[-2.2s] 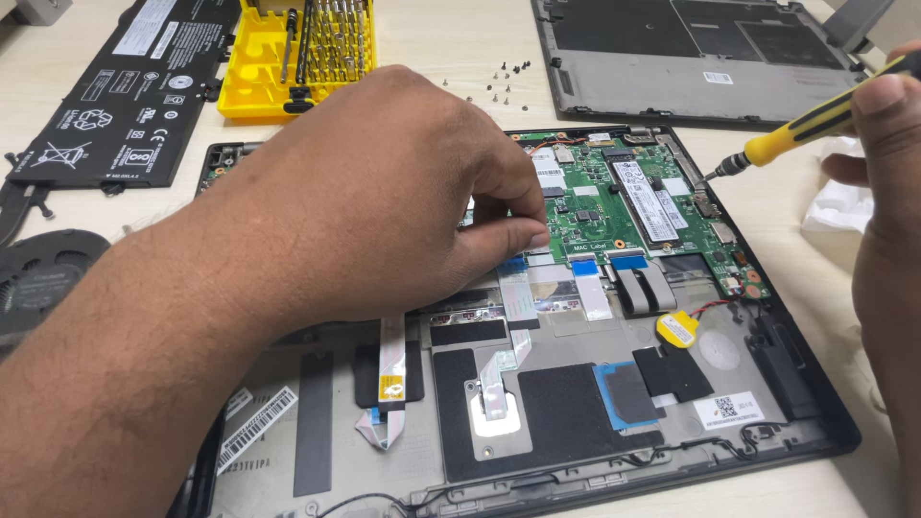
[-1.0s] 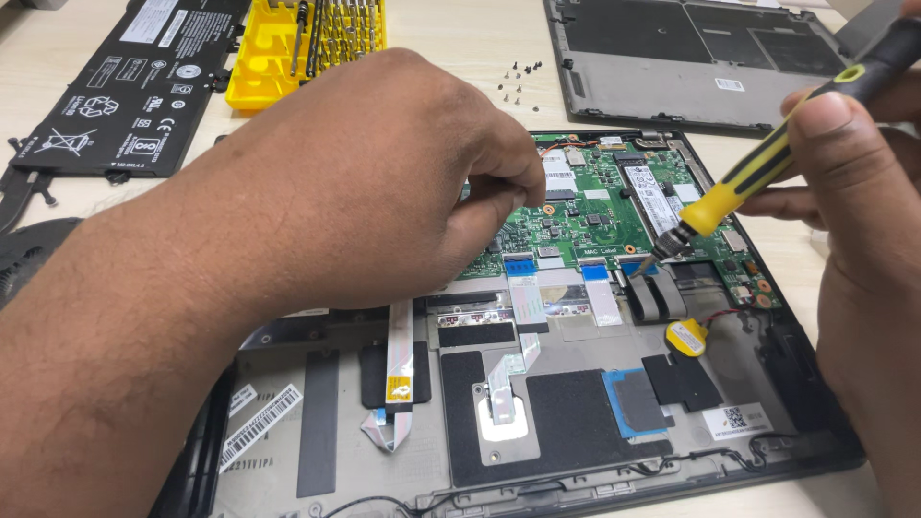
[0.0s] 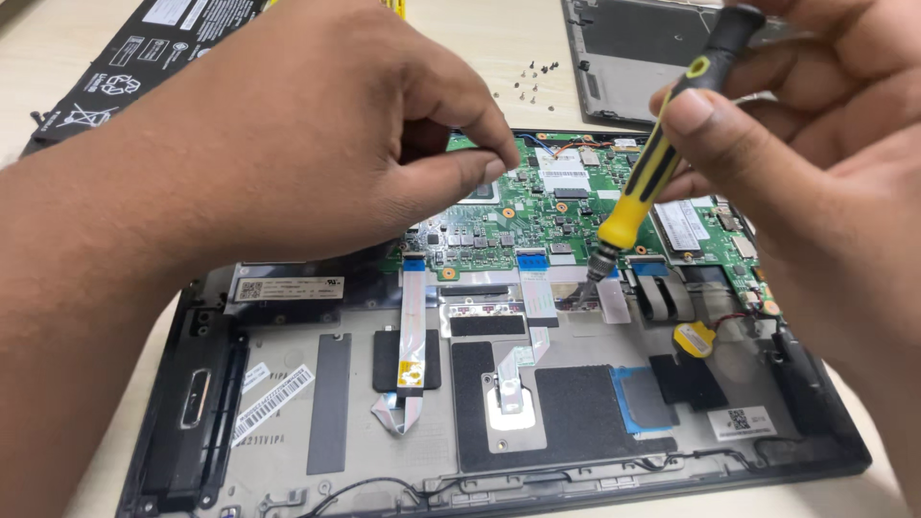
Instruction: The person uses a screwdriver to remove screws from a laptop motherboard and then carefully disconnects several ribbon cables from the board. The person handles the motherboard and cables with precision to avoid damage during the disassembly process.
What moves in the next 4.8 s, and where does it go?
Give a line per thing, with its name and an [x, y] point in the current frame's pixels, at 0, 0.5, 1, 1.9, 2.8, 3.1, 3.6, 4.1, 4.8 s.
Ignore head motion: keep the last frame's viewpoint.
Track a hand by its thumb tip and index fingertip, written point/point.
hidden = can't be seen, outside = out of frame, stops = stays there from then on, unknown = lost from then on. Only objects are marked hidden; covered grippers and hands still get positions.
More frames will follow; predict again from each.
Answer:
yellow and black screwdriver: [659, 158] [648, 119] [664, 198] [759, 448] [784, 397] [771, 406] [780, 352] [790, 268] [813, 233]
left hand: [470, 176]/[493, 153] [462, 194]/[471, 147] [454, 202]/[464, 184] [443, 256]/[453, 217] [458, 301]/[440, 232] [463, 289]/[436, 241] [442, 276]/[445, 237] [456, 283]/[437, 237] [449, 279]/[437, 236]
right hand: [688, 102]/[719, 22] [688, 75]/[688, 56] [678, 120]/[671, 63] [642, 378]/[573, 260] [690, 308]/[633, 204] [674, 317]/[624, 207] [676, 254]/[646, 175] [687, 193]/[649, 152] [711, 183]/[678, 152]

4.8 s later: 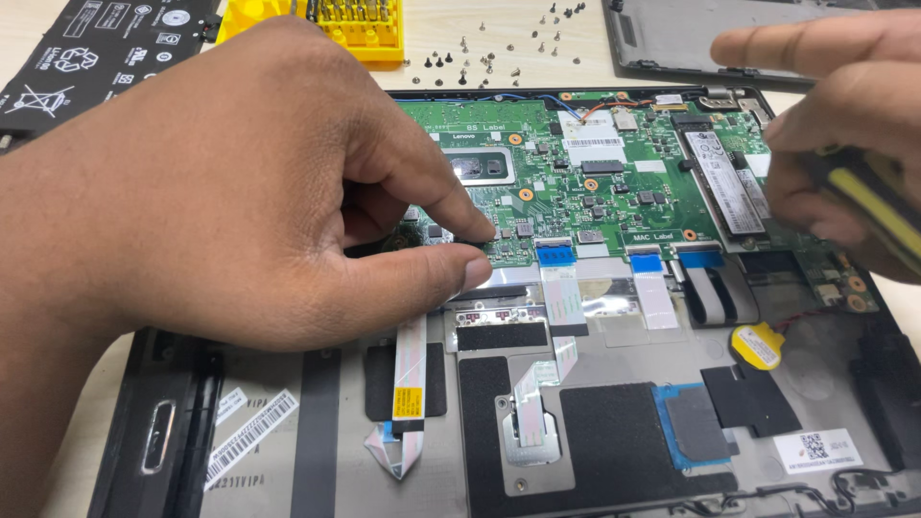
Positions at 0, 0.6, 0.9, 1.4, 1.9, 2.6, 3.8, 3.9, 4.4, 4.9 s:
yellow and black screwdriver: [881, 209] [836, 276] [868, 233] [840, 248] [847, 280] [798, 205] [795, 202] [787, 203] [864, 338] [848, 320]
left hand: [459, 281]/[445, 228] [463, 286]/[449, 228] [465, 286]/[447, 227] [461, 286]/[447, 227] [452, 290]/[454, 239] [459, 293]/[462, 252] [446, 325]/[464, 272] [451, 313]/[465, 260] [406, 203]/[416, 142] [409, 196]/[392, 148]
right hand: [758, 152]/[718, 117] [718, 174]/[681, 124] [759, 144]/[717, 103] [715, 176]/[675, 124] [725, 180]/[697, 128] [765, 233]/[726, 168] [770, 242]/[729, 148] [765, 241]/[722, 148] [737, 214]/[708, 134] [697, 201]/[693, 136]

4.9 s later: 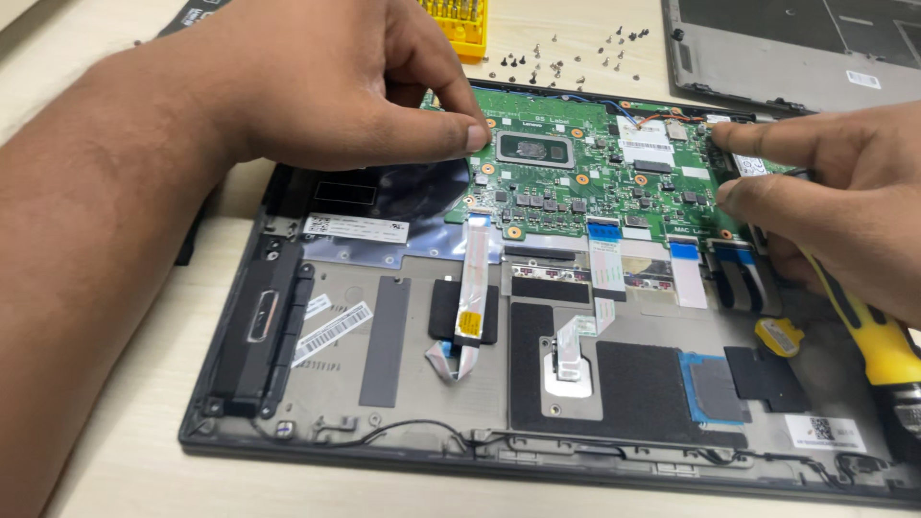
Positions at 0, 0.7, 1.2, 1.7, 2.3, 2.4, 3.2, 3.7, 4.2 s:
yellow and black screwdriver: [861, 319] [764, 219] [703, 136] [645, 160] [652, 154] [655, 155] [654, 118] [687, 72] [743, 51]
left hand: [476, 144]/[463, 110] [480, 109]/[462, 90] [494, 99]/[468, 80] [464, 70]/[432, 69] [429, 18]/[396, 24] [424, 9]/[395, 17] [364, 4]/[361, 9] [357, 13]/[345, 4] [418, 66]/[408, 27]
right hand: [726, 197]/[729, 143] [682, 65]/[657, 87] [721, 23]/[693, 91] [649, 90]/[637, 99] [649, 82]/[641, 77] [653, 81]/[634, 77] [703, 27]/[659, 69] [728, 6]/[666, 57] outside/[726, 60]

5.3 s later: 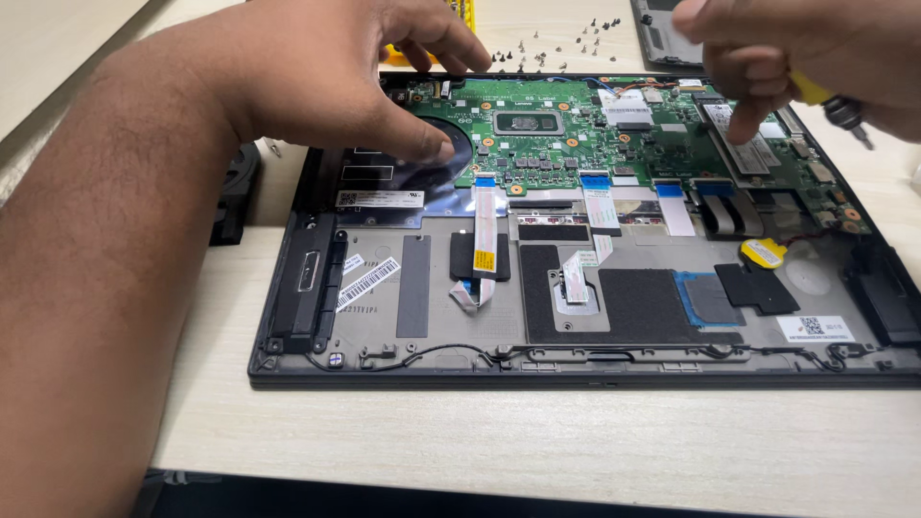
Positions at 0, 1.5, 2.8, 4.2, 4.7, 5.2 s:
yellow and black screwdriver: [803, 83] [698, 104] [700, 111] [689, 197] [698, 156] [655, 152]
left hand: [449, 161]/[477, 44] [515, 161]/[519, 76] [557, 187]/[558, 113] [554, 177]/[552, 116] [550, 174]/[550, 118] [544, 168]/[539, 123]
right hand: [667, 84]/[677, 88] [629, 182]/[630, 173] [621, 187]/[623, 168] [663, 229]/[619, 172] [604, 206]/[614, 168] [616, 172]/[616, 151]

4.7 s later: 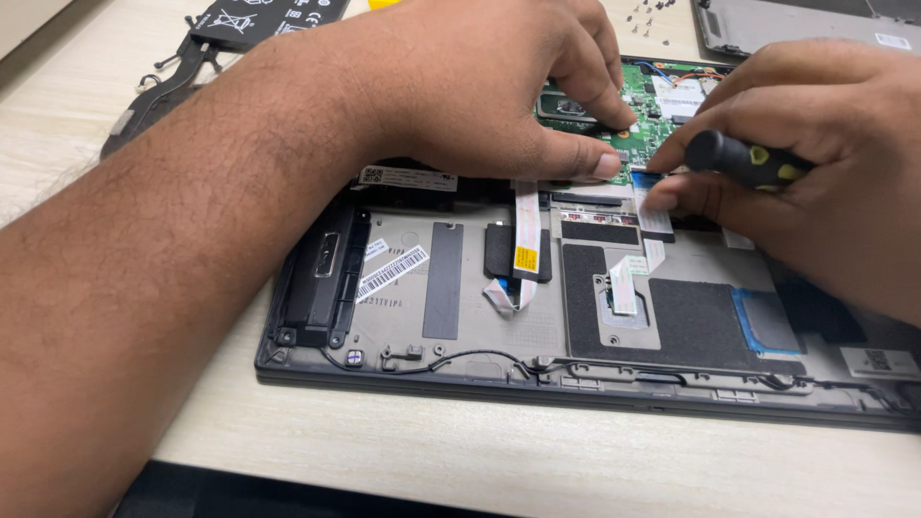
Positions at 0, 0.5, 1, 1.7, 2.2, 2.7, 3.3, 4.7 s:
yellow and black screwdriver: [763, 164] [713, 156] [731, 197] [876, 244] [871, 245] [848, 246] [776, 231] [794, 227]
white ribbon cable with blue tab and black stripe: [656, 232] [663, 223] [672, 238] [685, 226] [666, 227] [667, 228] [683, 232] [684, 236]
left hand: [606, 168]/[608, 110] [602, 160]/[596, 114] [602, 168]/[600, 110] [688, 157]/[637, 169] [670, 167]/[647, 164] [671, 166]/[637, 169] [606, 140]/[595, 122] [622, 144]/[600, 119]
right hand: [654, 206]/[669, 169] [669, 174]/[671, 151] [711, 229]/[657, 197] [727, 187]/[749, 163] [687, 211]/[718, 174] [697, 218]/[708, 166] [674, 227]/[664, 190] [679, 225]/[678, 188]

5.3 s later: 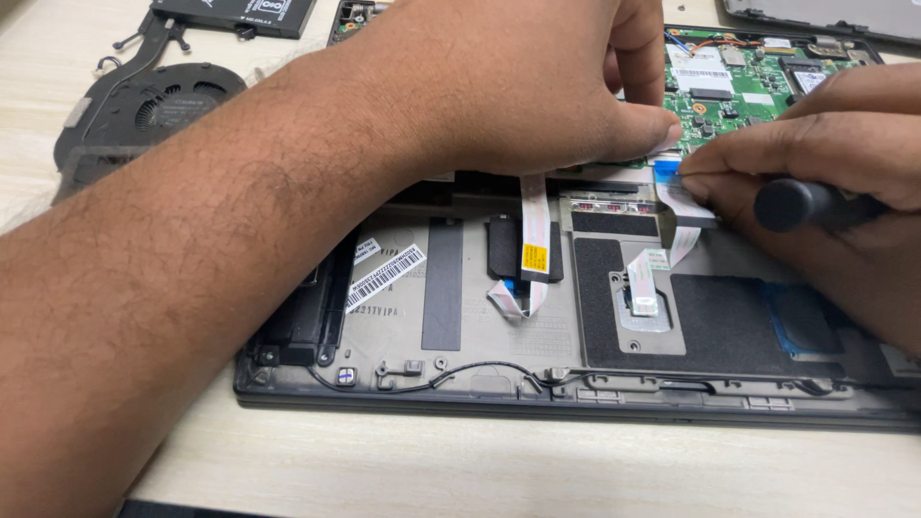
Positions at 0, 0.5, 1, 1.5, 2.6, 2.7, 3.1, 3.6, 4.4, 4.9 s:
yellow and black screwdriver: [820, 206] [816, 188] [814, 183] [802, 177] [765, 176] [760, 179] [864, 196] [814, 193] [776, 195] [778, 192]
white ribbon cable with blue tab and black stripe: [694, 219] [685, 219] [682, 220] [680, 218] [673, 214] [673, 213] [684, 216] stops
left hand: [658, 134]/[625, 101] [661, 130]/[626, 107] [647, 117]/[620, 105] [648, 125]/[626, 110] [633, 135]/[606, 119] [634, 137]/[606, 121] [647, 137]/[615, 110] [642, 139]/[609, 117] [639, 131]/[607, 113] [637, 139]/[608, 121]
right hand: [693, 204]/[690, 167] [691, 191]/[688, 154] [683, 196]/[687, 158] [678, 182]/[681, 159] [667, 183]/[671, 148] [668, 178]/[669, 147] [755, 206]/[722, 154] [680, 191]/[689, 151] [678, 190]/[680, 157] [678, 200]/[683, 165]

